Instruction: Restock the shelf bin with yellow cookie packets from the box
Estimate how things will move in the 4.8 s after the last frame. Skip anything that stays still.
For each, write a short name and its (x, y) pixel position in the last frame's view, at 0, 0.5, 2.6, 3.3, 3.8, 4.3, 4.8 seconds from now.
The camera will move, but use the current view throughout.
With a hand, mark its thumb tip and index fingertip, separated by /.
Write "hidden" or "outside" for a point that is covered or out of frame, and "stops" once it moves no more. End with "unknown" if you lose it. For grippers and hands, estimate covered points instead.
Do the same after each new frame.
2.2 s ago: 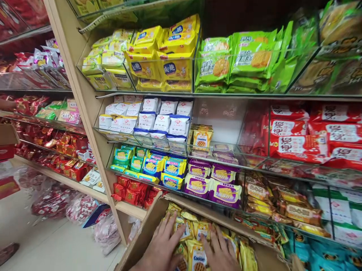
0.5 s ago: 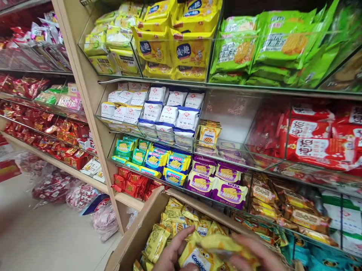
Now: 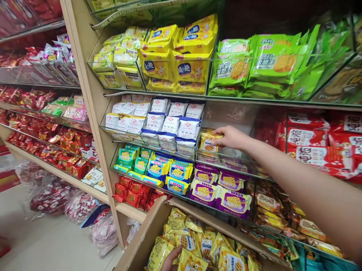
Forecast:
yellow cookie packet: (197, 265) (191, 258) (211, 151) (211, 151) (211, 151) hidden hidden
yellow cookie packet: hidden hidden (184, 257) outside (207, 195) (209, 145) (210, 150)
right hand: (211, 142)/(211, 136) (215, 128)/(220, 127) (221, 184)/(219, 186) outside unknown

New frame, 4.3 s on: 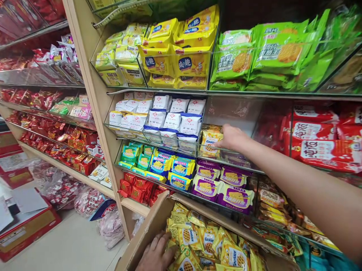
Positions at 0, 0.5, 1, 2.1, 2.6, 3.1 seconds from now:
yellow cookie packet: (186, 263) (186, 263) (215, 249) (230, 132) (211, 143) (215, 146)
left hand: outside/(179, 250) outside/(173, 241) (221, 248)/(207, 212) unknown
right hand: (212, 146)/(221, 133) (248, 160)/(245, 164) (224, 239)/(221, 247) (228, 137)/(237, 133) (213, 151)/(219, 140) (233, 167)/(234, 178)

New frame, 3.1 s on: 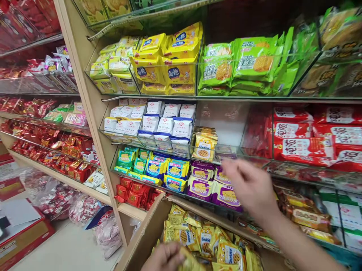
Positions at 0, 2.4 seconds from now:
yellow cookie packet: (189, 262) (203, 146)
left hand: (190, 247)/(190, 257) (191, 268)/(198, 248)
right hand: (220, 166)/(222, 177) (201, 141)/(204, 129)

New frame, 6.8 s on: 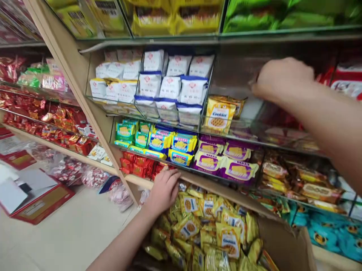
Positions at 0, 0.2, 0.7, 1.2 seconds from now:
yellow cookie packet: (190, 204) (190, 204) (212, 209) (201, 212)
yellow cookie packet: hidden hidden (233, 234) (227, 229)
left hand: (176, 184)/(181, 175) (181, 188)/(184, 176) (213, 224)/(215, 201) (203, 206)/(196, 205)
right hand: (249, 95)/(263, 91) (232, 221)/(235, 227) (241, 238)/(242, 238) (231, 233)/(228, 222)

